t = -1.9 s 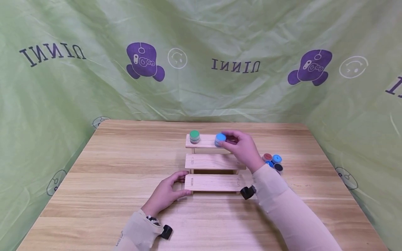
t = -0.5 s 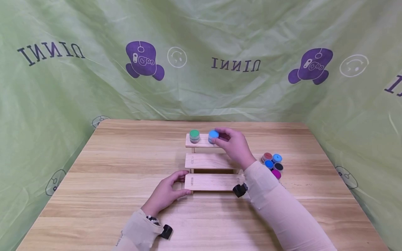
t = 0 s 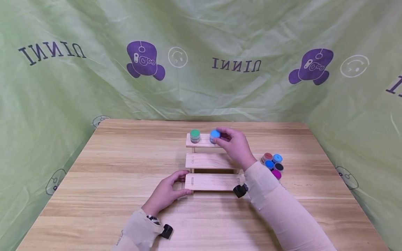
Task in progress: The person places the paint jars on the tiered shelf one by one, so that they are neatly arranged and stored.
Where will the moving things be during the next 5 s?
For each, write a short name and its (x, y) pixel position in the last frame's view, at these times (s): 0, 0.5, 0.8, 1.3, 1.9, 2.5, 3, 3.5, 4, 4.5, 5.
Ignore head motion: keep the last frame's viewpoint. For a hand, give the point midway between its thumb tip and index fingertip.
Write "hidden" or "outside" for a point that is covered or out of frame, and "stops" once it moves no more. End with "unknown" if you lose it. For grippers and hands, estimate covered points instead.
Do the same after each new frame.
right hand: (214, 135) (215, 135) (216, 135) (221, 138) (228, 142) (237, 146) (245, 147) (252, 147) (257, 146) (263, 146) (270, 146)

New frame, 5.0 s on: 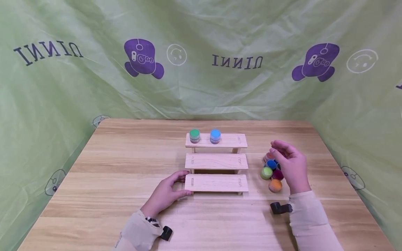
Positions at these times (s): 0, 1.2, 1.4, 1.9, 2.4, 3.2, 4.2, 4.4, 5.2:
right hand: (273, 146) (285, 152) (283, 154) (283, 155) (282, 155) (280, 155) (282, 155) (283, 155) (286, 150)

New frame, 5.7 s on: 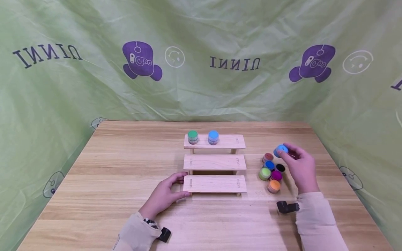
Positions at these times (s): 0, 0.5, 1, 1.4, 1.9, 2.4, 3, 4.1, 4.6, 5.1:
blue paint jar with marked lid: (281, 151) (279, 149) (272, 151) (264, 151) (257, 148) (249, 145) (242, 140) (236, 138) stops
right hand: (283, 147) (280, 146) (272, 147) (263, 147) (257, 145) (248, 142) (241, 138) (235, 134) stops

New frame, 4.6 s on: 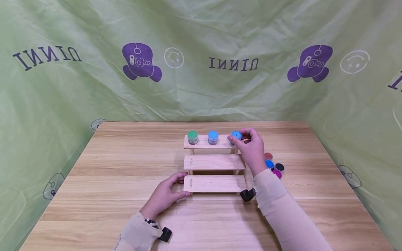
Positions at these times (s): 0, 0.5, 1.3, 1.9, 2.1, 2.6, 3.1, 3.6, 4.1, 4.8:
right hand: (235, 134) (235, 135) (239, 140) (248, 144) (252, 146) (260, 149) (269, 154) (278, 157) (283, 159) (282, 164)

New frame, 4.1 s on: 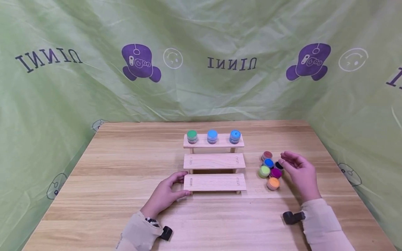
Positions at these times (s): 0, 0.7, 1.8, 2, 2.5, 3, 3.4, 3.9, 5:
black paint jar: (278, 167) (278, 166) (279, 166) (280, 166) (283, 165) (282, 164) (281, 161) (277, 159) (255, 158)
right hand: (282, 157) (281, 162) (280, 164) (282, 163) (286, 161) (283, 161) (284, 159) (279, 158) (257, 155)

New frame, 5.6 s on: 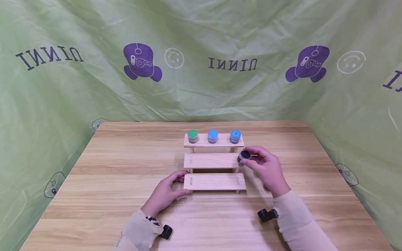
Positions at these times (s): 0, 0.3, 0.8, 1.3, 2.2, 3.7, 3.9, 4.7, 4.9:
black paint jar: (244, 157) (238, 158) (232, 158) (225, 159) (215, 159) (198, 159) (197, 159) stops
right hand: (244, 156) (239, 157) (231, 157) (225, 157) (212, 157) (195, 158) (194, 157) (189, 157) (189, 157)

